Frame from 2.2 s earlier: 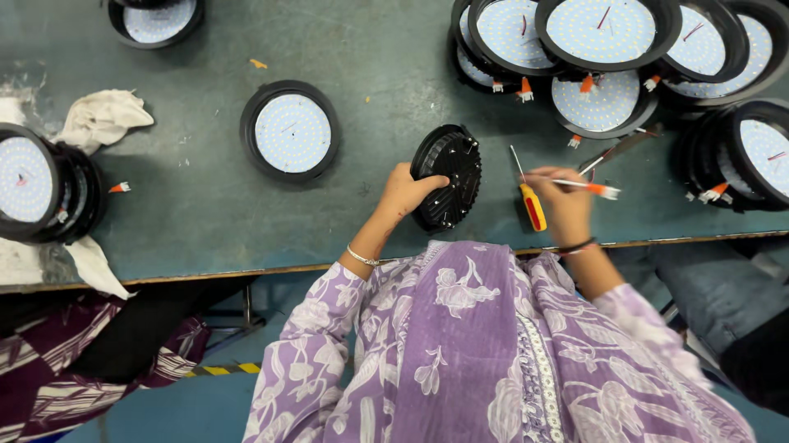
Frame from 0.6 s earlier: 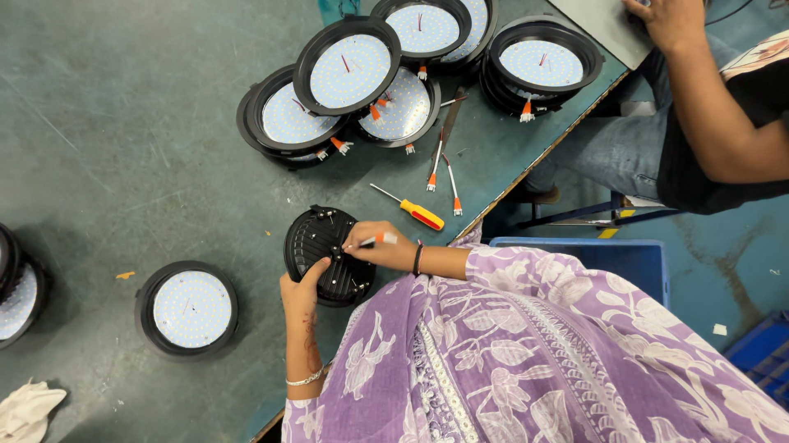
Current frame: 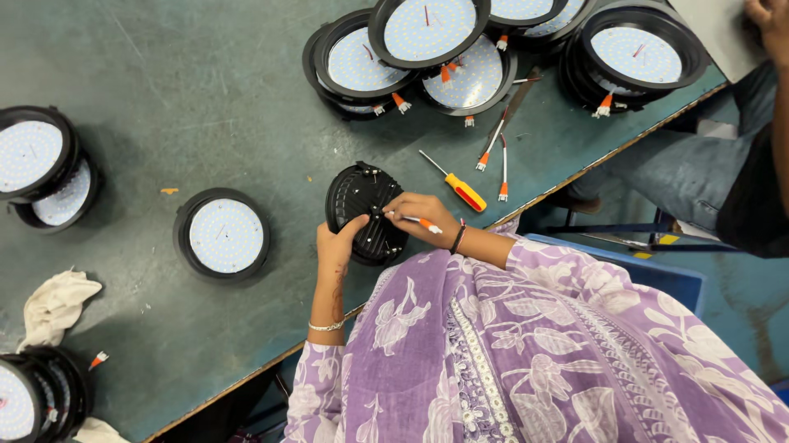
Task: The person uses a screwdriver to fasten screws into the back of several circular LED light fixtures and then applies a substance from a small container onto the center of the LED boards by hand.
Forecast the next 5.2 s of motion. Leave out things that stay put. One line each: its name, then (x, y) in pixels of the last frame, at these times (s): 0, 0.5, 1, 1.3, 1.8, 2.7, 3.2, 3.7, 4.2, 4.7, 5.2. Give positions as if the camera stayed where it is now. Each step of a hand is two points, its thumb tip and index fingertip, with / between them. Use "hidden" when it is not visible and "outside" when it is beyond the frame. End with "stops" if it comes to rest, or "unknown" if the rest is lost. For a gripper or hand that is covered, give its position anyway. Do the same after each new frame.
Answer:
round black LED light fixture: (366, 214) (363, 214) (388, 187) (415, 187) (430, 181) (446, 188) (422, 186) (388, 195) (380, 202) (384, 199) (455, 167)
yellow and red screwdriver: (461, 190) (461, 190) (461, 190) hidden hidden hidden hidden hidden (474, 177) (489, 175) (485, 175)
left hand: (364, 218)/(361, 214) (370, 220)/(365, 221) (386, 246)/(392, 212) (388, 246)/(404, 222) (392, 243)/(408, 221) (396, 247)/(414, 230) (396, 245)/(408, 222) (388, 235)/(400, 207) (392, 213)/(381, 193) (373, 183)/(368, 188) (280, 255)/(245, 241)
right hand: (393, 221)/(400, 219) (391, 216)/(406, 218) (408, 199)/(420, 202) (504, 135)/(511, 137) (712, 13)/(705, 16) (721, 10)/(710, 2) (569, 103)/(562, 87) (439, 180)/(431, 174) (455, 181)/(458, 175) (449, 189)/(456, 173) (507, 170)/(502, 166)

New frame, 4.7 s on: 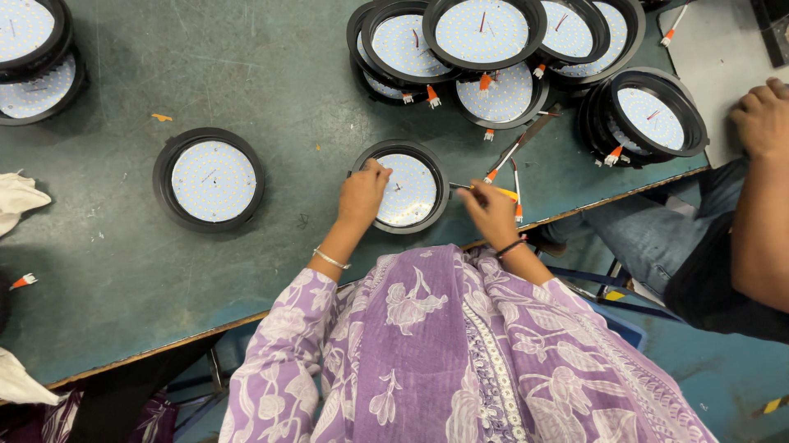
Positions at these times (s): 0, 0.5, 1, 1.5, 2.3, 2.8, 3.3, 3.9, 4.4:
round black LED light fixture: (401, 187) (484, 173) (597, 27) (603, 17) stops
round black LED light fixture: (211, 180) (212, 183) (282, 163) (370, 180) (370, 182) (371, 182) (379, 180) (387, 186) (385, 187)
yellow and red screwdriver: (496, 192) (490, 191) (485, 191) (478, 190) (437, 219) (428, 208) (438, 221) (462, 195) (462, 195)
left hand: (388, 169)/(381, 173) (271, 217)/(237, 193) (283, 190)/(259, 180) (368, 185)/(349, 173) (365, 201)/(354, 195) (361, 198)/(353, 188) (368, 194)/(359, 185) (379, 196)/(374, 192) (376, 197)/(371, 192)
right hand: (460, 195)/(470, 181) (522, 191)/(519, 186) (615, 52)/(609, 55) (477, 200)/(475, 188) (438, 226)/(435, 214) (430, 222)/(425, 213) (439, 237)/(435, 230) (512, 177)/(506, 168) (518, 183)/(513, 179)

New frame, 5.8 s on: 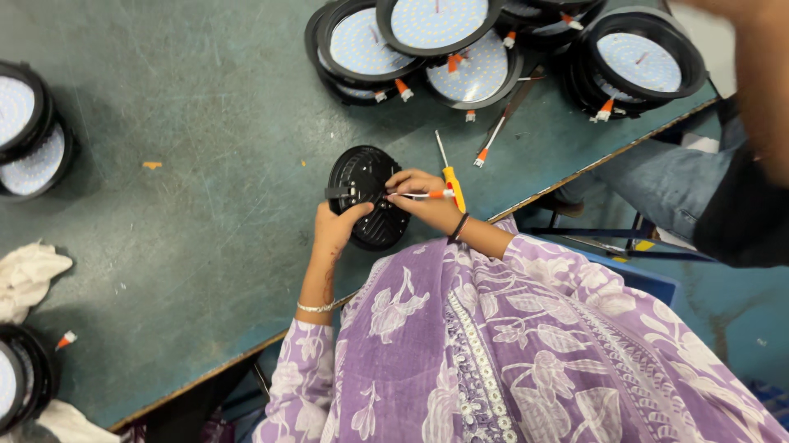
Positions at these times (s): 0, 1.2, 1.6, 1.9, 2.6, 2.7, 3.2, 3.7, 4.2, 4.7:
round black LED light fixture: (369, 197) (577, 104) (656, 25) (630, 24) stops
round black LED light fixture: (32, 165) (32, 165) (32, 165) (32, 165) (113, 187) (155, 189) (293, 188) (345, 192) stops
round black LED light fixture: (11, 110) (11, 110) (11, 110) (11, 110) (53, 154) (95, 162) (237, 152) stops
yellow and red screwdriver: (452, 185) (452, 185) (452, 185) (452, 185) (450, 175) (453, 178) (435, 194) (422, 207) (408, 203) (411, 202)
white wire with orange connector: (423, 194) (528, 161) hidden hidden hidden hidden hidden hidden hidden hidden
left hand: (368, 206)/(364, 201) (380, 178)/(381, 136) (127, 171)/(55, 155) (125, 182)/(92, 179) (165, 182)/(133, 185) (196, 186)/(170, 189) (282, 180)/(276, 194) (339, 178)/(330, 187) (344, 198)/(336, 193) (353, 196)/(344, 188)
right hand: (394, 199)/(399, 197) (617, 153)/(586, 129) (685, 73)/(674, 76) (676, 85)/(699, 86) (445, 190)/(451, 161) (447, 188)/(450, 162) (440, 200)/(430, 188) (419, 216)/(417, 206) (413, 218)/(406, 210) (421, 218)/(414, 210)

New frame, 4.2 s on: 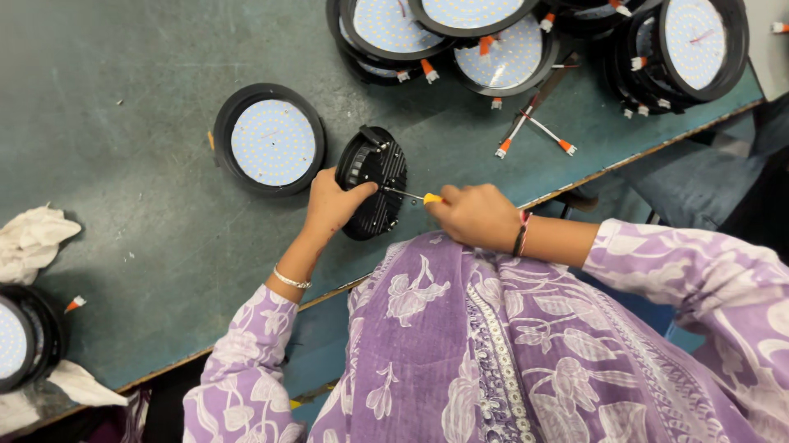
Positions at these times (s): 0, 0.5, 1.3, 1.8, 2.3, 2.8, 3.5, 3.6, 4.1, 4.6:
round black LED light fixture: (372, 183) (374, 185) (377, 176) (377, 179) (374, 178) (375, 178) (373, 179) (373, 179) (376, 173) (411, 155)
yellow and red screwdriver: (440, 201) (440, 201) (462, 167) stops
white wire with orange connector: (552, 135) (552, 135) (552, 135) (525, 134) (444, 158) (438, 156) (428, 178) (428, 188) (437, 183) (473, 184)
left hand: (372, 188)/(364, 181) (382, 186)/(373, 177) (373, 179)/(366, 173) (373, 181)/(366, 176) (374, 182)/(366, 175) (374, 181)/(368, 177) (372, 179)/(365, 176) (372, 179)/(365, 177) (383, 182)/(369, 180) (421, 215)/(416, 183)
right hand: (439, 215)/(434, 206) (447, 216)/(440, 207) (519, 139)/(514, 129) (537, 118)/(532, 107) (421, 173)/(414, 174) (411, 172)/(406, 171) (397, 184)/(400, 184) (397, 188)/(402, 187) (403, 182)/(411, 184) (439, 165)/(416, 158)

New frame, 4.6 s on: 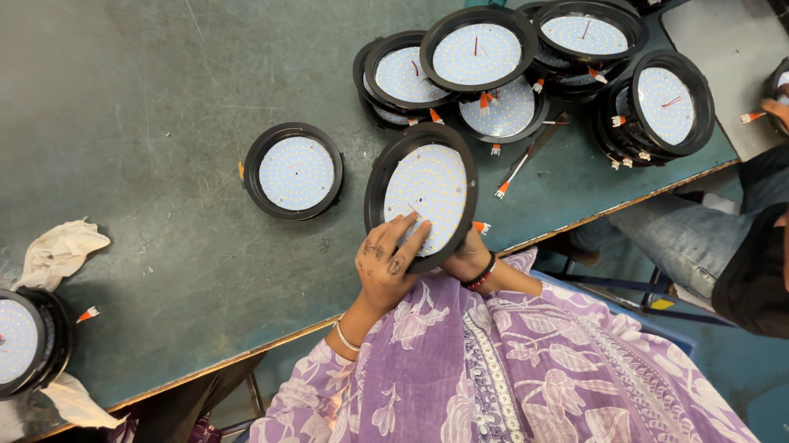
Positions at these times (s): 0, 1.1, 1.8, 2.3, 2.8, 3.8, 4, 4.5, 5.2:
round black LED light fixture: (423, 198) (419, 205) (423, 206) (448, 180) (656, 68) (638, 33) stops
round black LED light fixture: (296, 172) (296, 172) (296, 172) (296, 172) (296, 172) (347, 172) (388, 200) (396, 210) (401, 214)
yellow and red screwdriver: (469, 210) (469, 210) (469, 210) (469, 210) (469, 210) (469, 210) (458, 206) (469, 238) (466, 221)
white wire with orange connector: (477, 226) (508, 218) hidden hidden hidden hidden hidden hidden hidden
left hand: (430, 253)/(428, 223) (421, 257)/(433, 232) (429, 255)/(435, 229) (424, 230)/(446, 204) (392, 201)/(374, 154) (348, 193)/(335, 189) (371, 190)/(364, 194) (396, 217)/(384, 195) (400, 223)/(395, 220)
right hand: (445, 208)/(424, 201) (464, 196)/(439, 184) (458, 207)/(440, 194) (516, 206)/(483, 190) (646, 123)/(653, 104) (491, 190)/(499, 180) (448, 223)/(454, 203) (462, 245)/(460, 234) (457, 241)/(453, 233)

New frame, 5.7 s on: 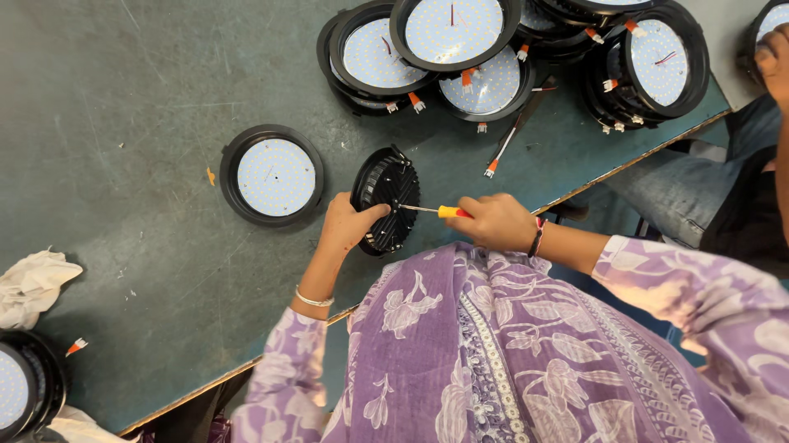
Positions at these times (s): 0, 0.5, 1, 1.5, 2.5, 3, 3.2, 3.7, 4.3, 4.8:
round black LED light fixture: (386, 201) (384, 198) (379, 194) (374, 195) (372, 197) (375, 198) (377, 200) (452, 168) (574, 107) (589, 97)
yellow and red screwdriver: (454, 213) (470, 194) (455, 194) stops
white wire with orange connector: (501, 153) (501, 153) (495, 143) (444, 177) (429, 194) (430, 186) (420, 199) (478, 205) hidden hidden
left hand: (384, 209)/(378, 205) (381, 203)/(375, 199) (376, 200)/(371, 197) (371, 200)/(368, 197) (372, 202)/(368, 200) (371, 201)/(368, 199) (376, 202)/(371, 202) (444, 196)/(426, 192) (540, 136)/(564, 124) (476, 128)/(482, 105)
right hand: (458, 231)/(450, 223) (468, 209)/(468, 203) (511, 129)/(502, 124) (416, 184)/(420, 184) (398, 200)/(417, 200) (404, 195)/(417, 195) (399, 201)/(411, 202) (479, 194)/(487, 189) (529, 198)/(532, 191) outside

